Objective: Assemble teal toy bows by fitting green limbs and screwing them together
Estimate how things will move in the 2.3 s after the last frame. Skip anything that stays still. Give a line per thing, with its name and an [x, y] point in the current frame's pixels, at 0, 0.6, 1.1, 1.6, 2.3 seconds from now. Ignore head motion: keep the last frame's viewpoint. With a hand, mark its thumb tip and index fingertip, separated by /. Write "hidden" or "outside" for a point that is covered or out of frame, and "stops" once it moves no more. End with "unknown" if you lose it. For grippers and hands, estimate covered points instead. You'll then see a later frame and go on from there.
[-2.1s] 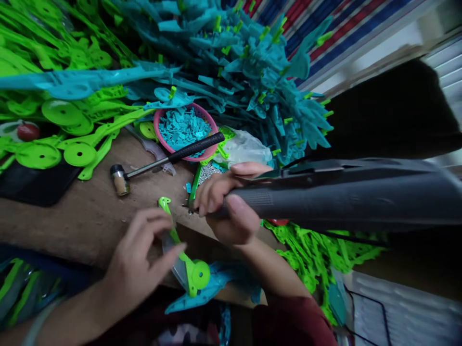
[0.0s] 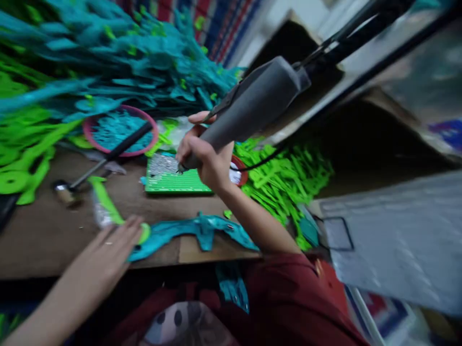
gray electric screwdriver: [244, 111] [335, 170] stops
teal toy bow with green limb: [179, 229] [178, 229] [180, 229] [190, 231] [210, 236]
thin purple bowstring: hidden hidden [284, 300] [303, 289] hidden
left hand: [131, 260]/[150, 235] [210, 247]/[210, 214] [210, 244]/[211, 216] [210, 240]/[220, 220] [209, 248]/[226, 228]
right hand: [189, 150]/[190, 135] [258, 270]/[256, 267] outside [345, 315]/[326, 324] [265, 244]/[245, 224]

